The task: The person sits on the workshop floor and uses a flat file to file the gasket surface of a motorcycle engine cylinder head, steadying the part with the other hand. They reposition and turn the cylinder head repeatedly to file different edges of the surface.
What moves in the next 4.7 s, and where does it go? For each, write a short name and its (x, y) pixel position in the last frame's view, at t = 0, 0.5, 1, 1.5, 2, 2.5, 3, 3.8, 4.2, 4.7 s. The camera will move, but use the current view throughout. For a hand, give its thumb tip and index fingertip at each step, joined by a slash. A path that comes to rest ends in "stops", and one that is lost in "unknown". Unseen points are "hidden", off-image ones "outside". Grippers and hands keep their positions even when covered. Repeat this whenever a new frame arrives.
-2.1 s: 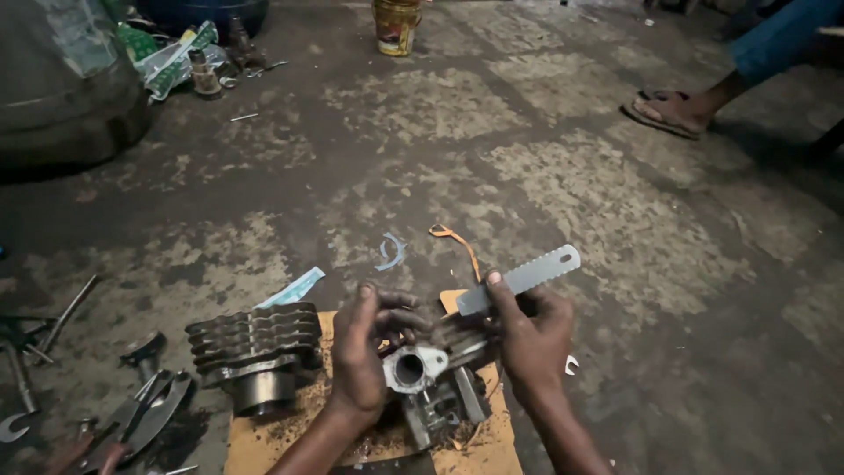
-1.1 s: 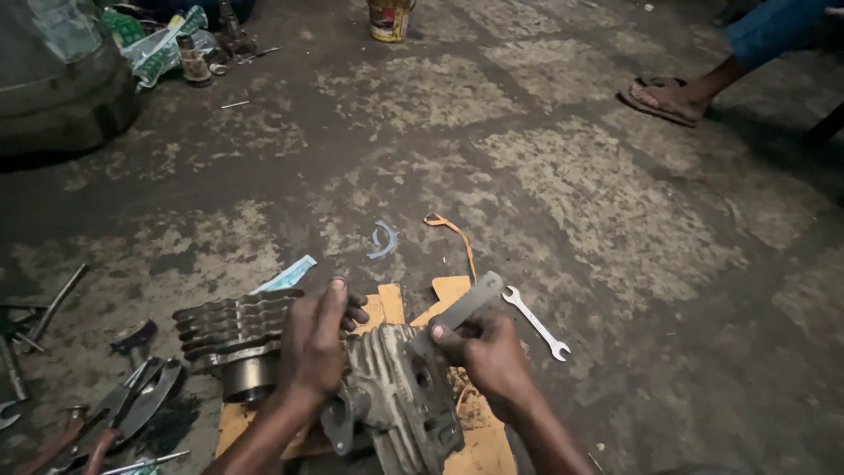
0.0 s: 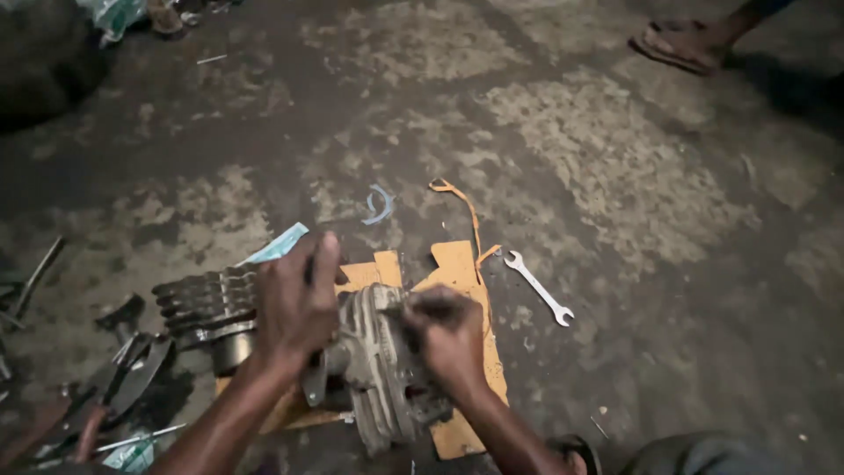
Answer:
finned metal cylinder head: (376, 363) (378, 368) (390, 357) (383, 353) (380, 352) (385, 348) (391, 350) (389, 353) (390, 344) (388, 345)
flat steel file blade: (429, 307) (443, 337) (450, 333) (446, 334) (446, 323) (463, 361) (461, 346) (490, 351) (478, 368) (479, 377)
left hand: (333, 242)/(344, 258) (325, 235)/(334, 268) (345, 264)/(338, 276) (333, 300)/(335, 292) (337, 294)/(333, 279) (328, 290)/(330, 270) (328, 292)/(332, 271) (322, 293)/(330, 280) stops
right hand: (408, 316)/(412, 311) (421, 358)/(420, 348) (420, 349)/(422, 339) (414, 357)/(414, 348) (417, 347)/(419, 339) (429, 385)/(429, 374) (422, 368)/(422, 361) (459, 372)/(463, 383) (441, 398)/(448, 391) (435, 403)/(443, 402)

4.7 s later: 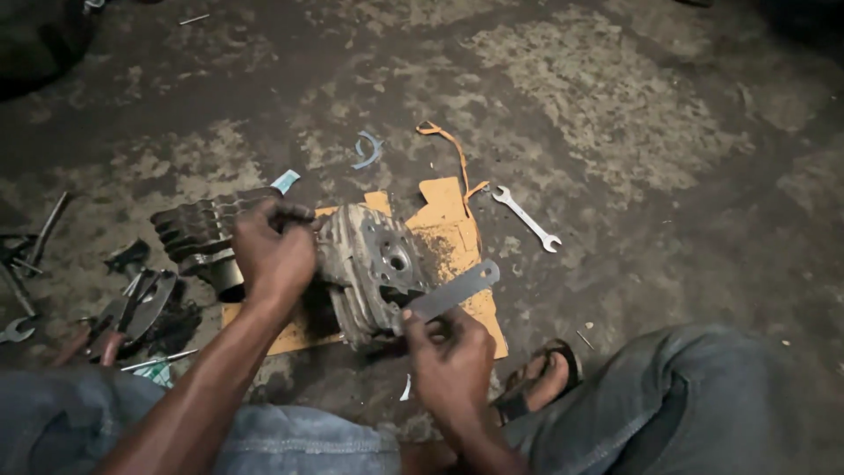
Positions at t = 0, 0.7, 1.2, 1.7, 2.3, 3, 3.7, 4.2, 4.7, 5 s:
flat steel file blade: (451, 293) (446, 279) (445, 274) (449, 292) (449, 281) (487, 293) (470, 305) (477, 282) (481, 295) (478, 309)
right hand: (409, 315)/(419, 318) (413, 305)/(431, 307) (411, 308)/(419, 305) (414, 306)/(420, 315) (413, 311)/(422, 310) (450, 313)/(458, 314) (433, 317)/(440, 319) (444, 300)/(448, 311) (451, 309)/(459, 306) (452, 326)/(466, 328)

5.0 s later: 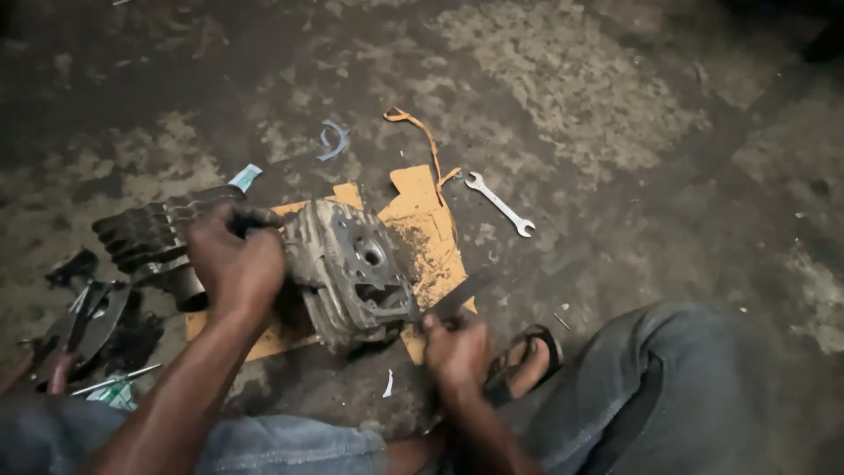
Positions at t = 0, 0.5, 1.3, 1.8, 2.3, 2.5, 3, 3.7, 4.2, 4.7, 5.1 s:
finned metal cylinder head: (346, 274) (346, 272) (351, 266) (345, 252) (343, 263) (341, 266) (342, 265) (346, 267) (347, 268) (359, 272) (391, 215)
flat steel file blade: (455, 298) (452, 284) (459, 280) (468, 277) (450, 289) (454, 288) (452, 286) (446, 270) (442, 266) (452, 267) (492, 201)
left hand: (257, 230)/(270, 217) (259, 232)/(269, 219) (264, 225)/(268, 214) (300, 232)/(299, 222) (255, 218)/(253, 209) (250, 229)/(252, 213) (255, 224)/(256, 209) (258, 220)/(261, 208) (263, 227)/(271, 216) (356, 240)/(286, 265) (363, 188)/(317, 161)
right hand: (429, 318)/(444, 318) (429, 304)/(442, 298) (433, 303)/(456, 298) (441, 298)/(450, 293) (430, 301)/(429, 298) (429, 301)/(438, 297) (426, 308)/(435, 302) (428, 291)/(437, 287) (430, 285)/(448, 278) (426, 281)/(418, 285) (465, 222)/(462, 218)

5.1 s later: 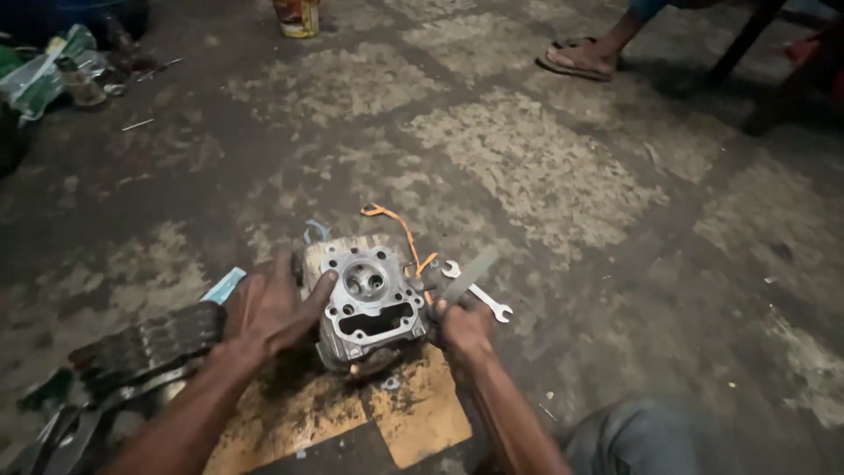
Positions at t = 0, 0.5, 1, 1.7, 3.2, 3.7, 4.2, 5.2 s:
finned metal cylinder head: (365, 303) (348, 310) (350, 311) (349, 308) stops
flat steel file blade: (464, 280) (444, 274) (406, 288) (403, 287) (417, 262) (421, 269) (389, 260) (395, 267)
left hand: (333, 282)/(290, 258) (384, 284)/(350, 249) (388, 284)/(354, 247) (390, 284)/(355, 247) (390, 280)/(354, 247) (389, 278)/(356, 249) (370, 276)/(357, 251) (367, 270)/(356, 249)
right hand: (440, 303)/(438, 298) (428, 295)/(440, 289) (422, 308)/(411, 288) (425, 305)/(414, 295) (420, 285)/(414, 274) (428, 290)/(423, 282) (414, 276)/(396, 263) (410, 282)/(396, 270)

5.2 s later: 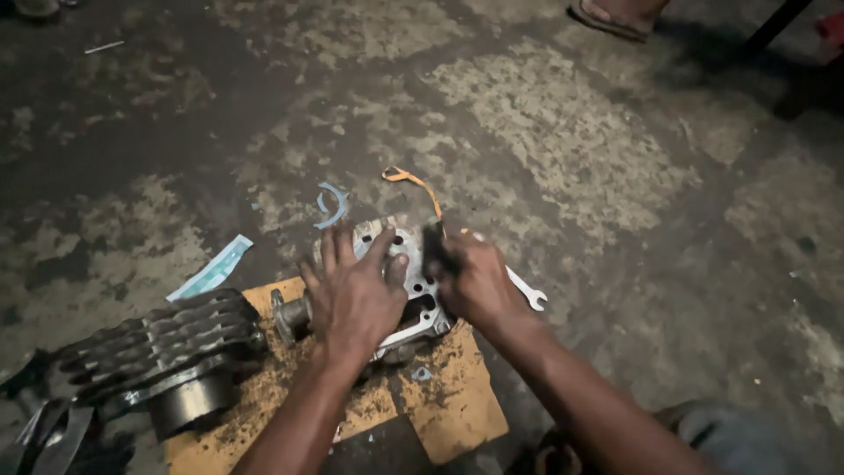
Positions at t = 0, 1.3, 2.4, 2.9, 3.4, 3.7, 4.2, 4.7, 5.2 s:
finned metal cylinder head: (382, 293) (381, 297) (383, 295) (384, 292) (386, 296) (383, 298) (384, 292) (393, 264) (377, 273)
flat steel file blade: (433, 253) (444, 244) (433, 223) (429, 232) (445, 204) (445, 230) (503, 215) (494, 219) (458, 250)
left hand: (403, 256)/(386, 228) (402, 257)/(384, 237) (401, 256)/(383, 237) (405, 257)/(387, 237) (406, 258)/(387, 244) (406, 264)/(389, 243) (414, 263)/(403, 237) (480, 322)/(425, 227) (433, 338)/(418, 237)
right hand: (448, 273)/(434, 257) (445, 268)/(448, 257) (435, 242)/(422, 236) (437, 239)/(427, 236) (452, 228)/(444, 224) (464, 235)/(457, 241) (503, 254)/(493, 251) (472, 246)/(487, 256) (439, 278)/(445, 273)

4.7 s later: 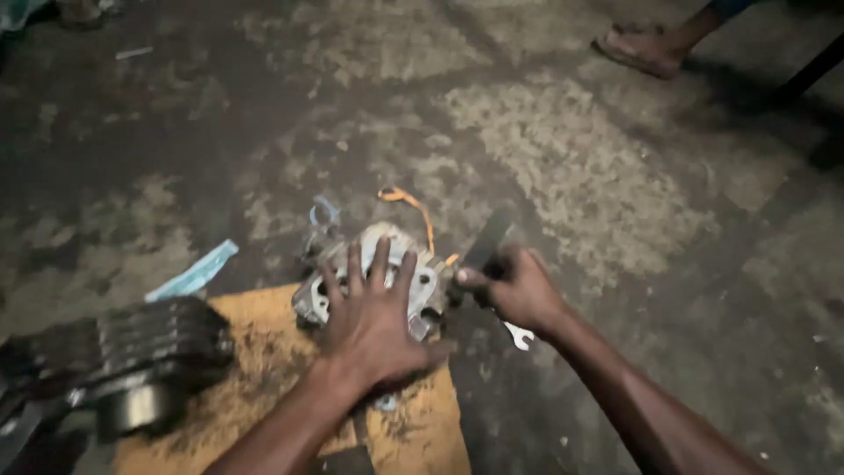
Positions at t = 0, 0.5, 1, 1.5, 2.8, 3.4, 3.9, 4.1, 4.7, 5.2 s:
finned metal cylinder head: (373, 288) (356, 295) (353, 288) (348, 291) (355, 298) stops
flat steel file blade: (483, 251) (440, 281) (430, 270) (429, 271) (466, 328) (457, 351) (458, 345) (506, 331) (469, 331) (470, 329)
left hand: (455, 358)/(411, 252) (404, 369)/(402, 262) (395, 353)/(404, 258) (397, 356)/(404, 256) (397, 365)/(400, 256) (387, 365)/(401, 253) (384, 358)/(400, 257) (385, 358)/(397, 257) (380, 355)/(398, 254) (374, 356)/(397, 253)
right hand: (457, 277)/(474, 287) (417, 308)/(426, 303) (408, 311)/(418, 298) (414, 307)/(425, 301) (427, 338)/(431, 342) (422, 343)/(419, 341) (429, 336)/(426, 339) (457, 327)/(453, 329) (434, 342)/(441, 351) (433, 346)/(429, 357)

